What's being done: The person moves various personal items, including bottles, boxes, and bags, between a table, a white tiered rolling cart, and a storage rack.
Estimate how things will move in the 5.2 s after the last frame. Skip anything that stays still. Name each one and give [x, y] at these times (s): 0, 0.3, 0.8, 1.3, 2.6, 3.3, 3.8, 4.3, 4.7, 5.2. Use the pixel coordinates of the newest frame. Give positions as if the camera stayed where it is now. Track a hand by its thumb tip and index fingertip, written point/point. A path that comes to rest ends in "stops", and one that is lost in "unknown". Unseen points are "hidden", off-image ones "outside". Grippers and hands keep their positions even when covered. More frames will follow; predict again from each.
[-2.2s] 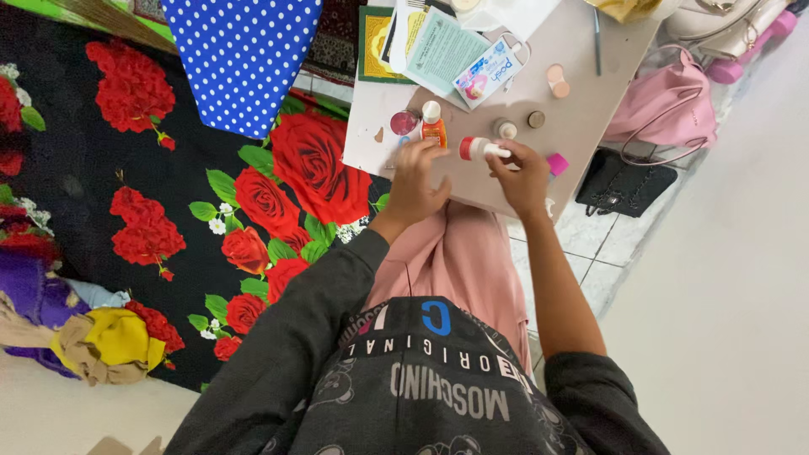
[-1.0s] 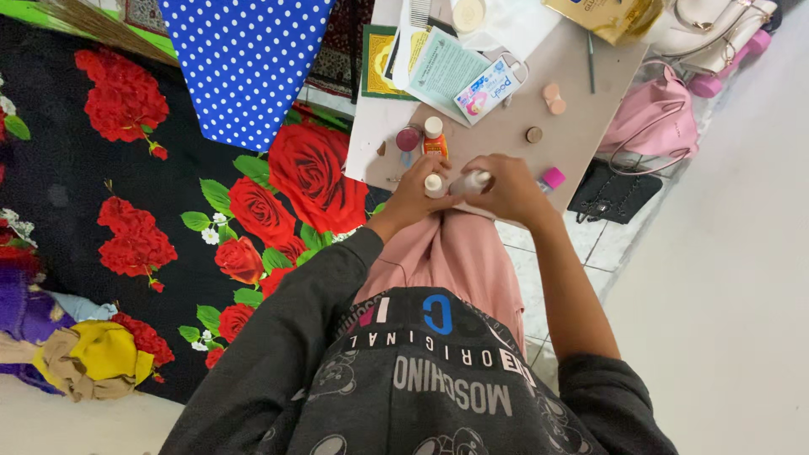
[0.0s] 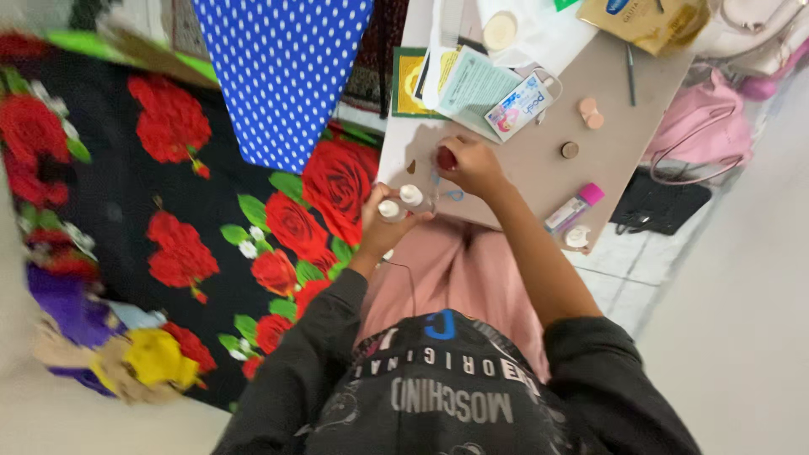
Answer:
white-capped dropper bottle with red base: [389, 210] [462, 209] [610, 361] outside outside outside outside outside outside outside
clear dropper bottle with white cap: [412, 197] [490, 205] [627, 372] outside outside outside outside outside outside outside
dark red bottle with black cap: [446, 158] [558, 197] outside outside outside outside outside outside outside outside
left hand: [430, 216]/[401, 201] [499, 226]/[476, 201] [611, 391]/[620, 364] outside outside outside outside outside outside outside
right hand: [438, 169]/[440, 147] [543, 206]/[564, 184] [625, 444]/[653, 454] outside outside outside outside outside outside outside

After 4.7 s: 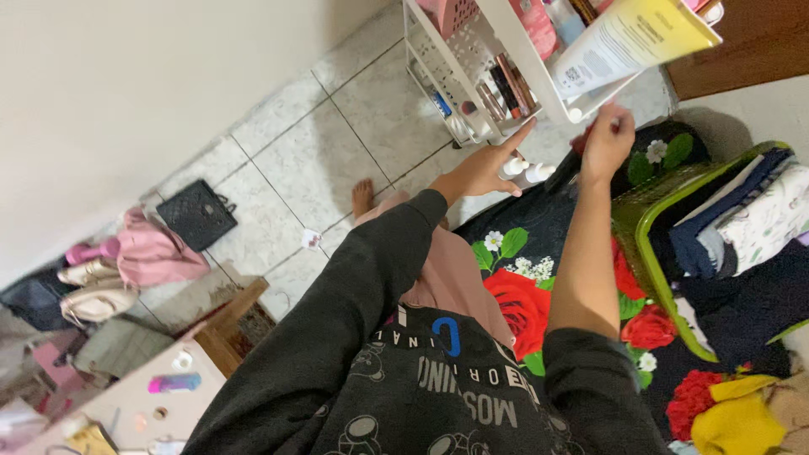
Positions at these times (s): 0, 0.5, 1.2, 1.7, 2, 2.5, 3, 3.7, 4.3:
white-capped dropper bottle with red base: [512, 168] [358, 102] [316, 67] [354, 67] [385, 66] [386, 52] [346, 67] [400, 69] [465, 44]
clear dropper bottle with white cap: [537, 173] [382, 106] [341, 70] [376, 70] [408, 66] [486, 60] hidden hidden hidden
dark red bottle with black cap: [583, 144] [452, 184] hidden hidden hidden hidden hidden hidden hidden
left hand: [517, 198]/[530, 118] [374, 131]/[367, 53] [340, 91]/[336, 31] [377, 91]/[374, 35] [401, 87]/[402, 36] [409, 64]/[402, 34] [371, 78]/[363, 53] [409, 85]/[416, 27] [396, 81]/[374, 18]
right hand: [607, 102]/[602, 111] [479, 154]/[482, 163] [481, 24]/[493, 27] [467, 31]/[485, 23] [396, 77]/[411, 58] [482, 66]/[487, 57] [500, 58]/[507, 59] [390, 75]/[409, 60] [460, 39]/[476, 36]

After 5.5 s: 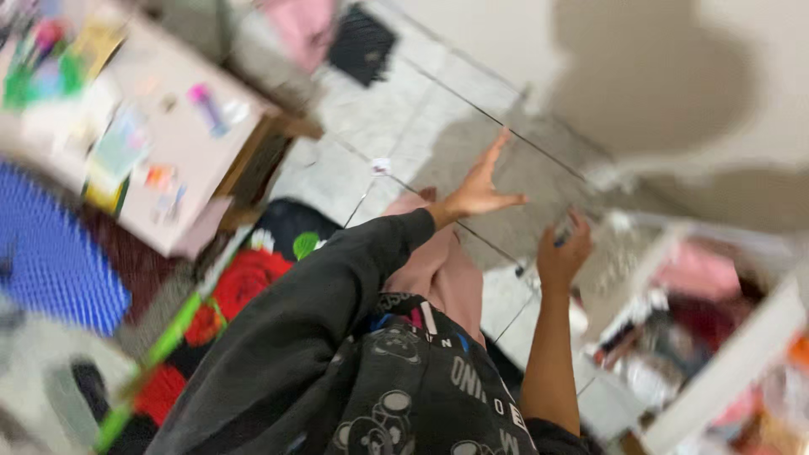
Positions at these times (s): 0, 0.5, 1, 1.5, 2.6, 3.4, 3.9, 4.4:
orange bottle with white cap: [159, 177] [159, 177] [159, 177] [159, 177] [145, 110] [121, 99] [98, 123] [150, 139]
eyelash curler with blue handles: [169, 205] [169, 205] [169, 205] [169, 205] [130, 204] [136, 196] [80, 178] [157, 155]
white, blue and pink Poise pouch: [130, 130] [130, 130] [130, 130] [130, 130] [149, 125] [119, 115] [109, 140] [156, 154]
left hand: [526, 199]/[503, 128] [266, 180]/[219, 180] [165, 235]/[141, 252] [177, 208]/[194, 213] [135, 206]/[139, 212] [142, 198]/[144, 202] [80, 184]/[95, 174] [179, 151]/[190, 147]
right hand: [549, 228]/[572, 212] [344, 146]/[344, 135] [195, 171]/[194, 165] [165, 172]/[159, 155] [141, 126]/[153, 107] [113, 111]/[119, 104] [95, 126]/[85, 115] [140, 143]/[143, 134]

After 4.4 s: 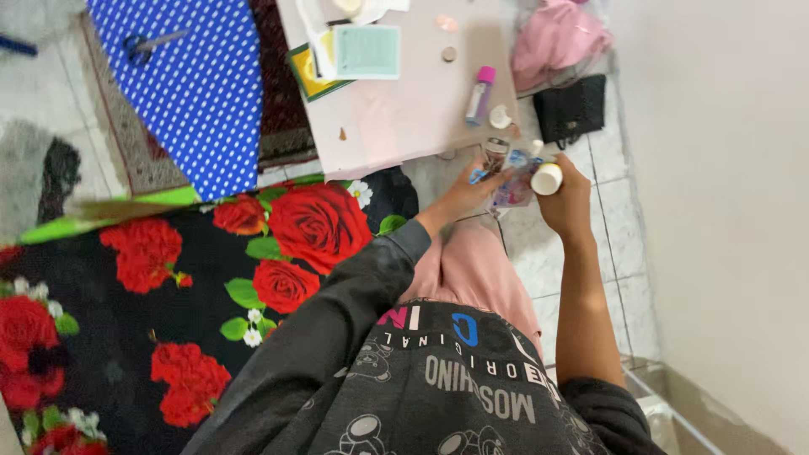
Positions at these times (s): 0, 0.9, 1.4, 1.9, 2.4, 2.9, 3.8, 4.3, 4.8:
orange bottle with white cap: [546, 179] outside outside outside outside [631, 454] [593, 411] stops
eyelash curler with blue handles: [490, 161] [667, 423] [683, 445] [695, 443] [682, 444] [678, 429] [632, 390] outside outside
white, blue and pink Poise pouch: [517, 179] [649, 442] outside outside outside stops
left hand: [511, 173]/[511, 169] [659, 437]/[656, 423] [663, 454]/[670, 442] outside/[678, 433] outside/[667, 435] [669, 440]/[662, 426] [623, 396]/[624, 389] outside/[651, 447] outside
right hand: [530, 173]/[544, 171] outside outside outside outside outside [609, 422]/[613, 431] outside outside

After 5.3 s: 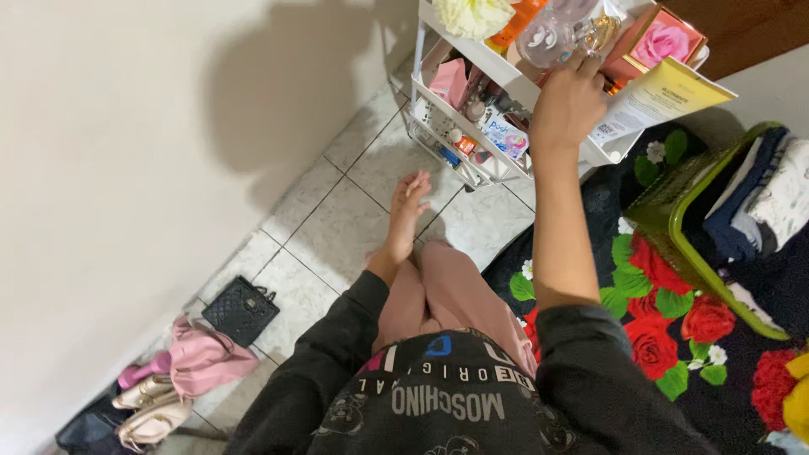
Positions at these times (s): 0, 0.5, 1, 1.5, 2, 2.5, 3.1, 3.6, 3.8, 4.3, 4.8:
left hand: [418, 186]/[420, 173] [352, 269]/[330, 266] outside outside outside outside outside outside outside outside outside
right hand: [567, 71]/[582, 56] [399, 268]/[394, 258] [338, 439]/[329, 437] outside outside outside outside outside outside outside outside

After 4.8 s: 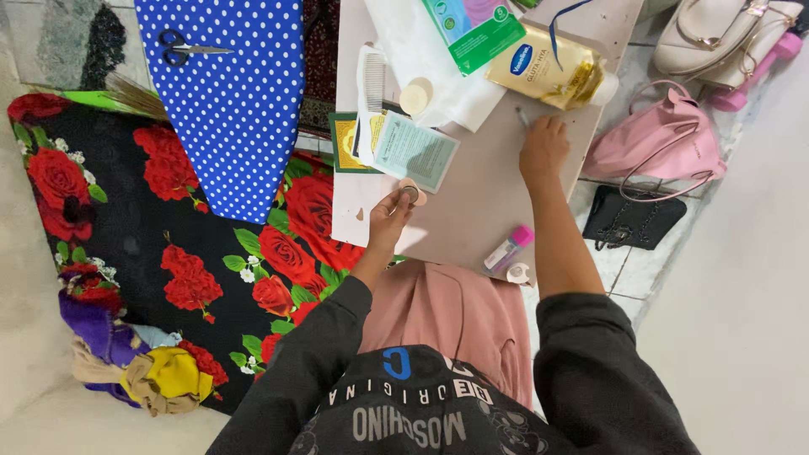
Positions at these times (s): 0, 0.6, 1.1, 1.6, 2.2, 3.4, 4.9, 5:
small round brown jar: [408, 195] [399, 198] [401, 227] [420, 311] [503, 451] outside outside outside
peach makeup sponge: [416, 191] [409, 196] [410, 226] [428, 302] [504, 438] outside outside outside
thin gray cosmetic pencil: [523, 119] [591, 78] [543, 222] [552, 425] outside hidden outside outside
gold Vaseline lotion tube: [550, 68] [534, 81] [512, 190] [576, 415] outside outside outside outside
left hand: [405, 197]/[408, 191] [395, 200]/[400, 193] [393, 239]/[402, 232] [412, 334]/[421, 327] outside outside outside outside
right hand: [526, 134]/[538, 126] [559, 94]/[587, 86] [524, 224]/[524, 221] [553, 424]/[550, 420] outside outside outside outside

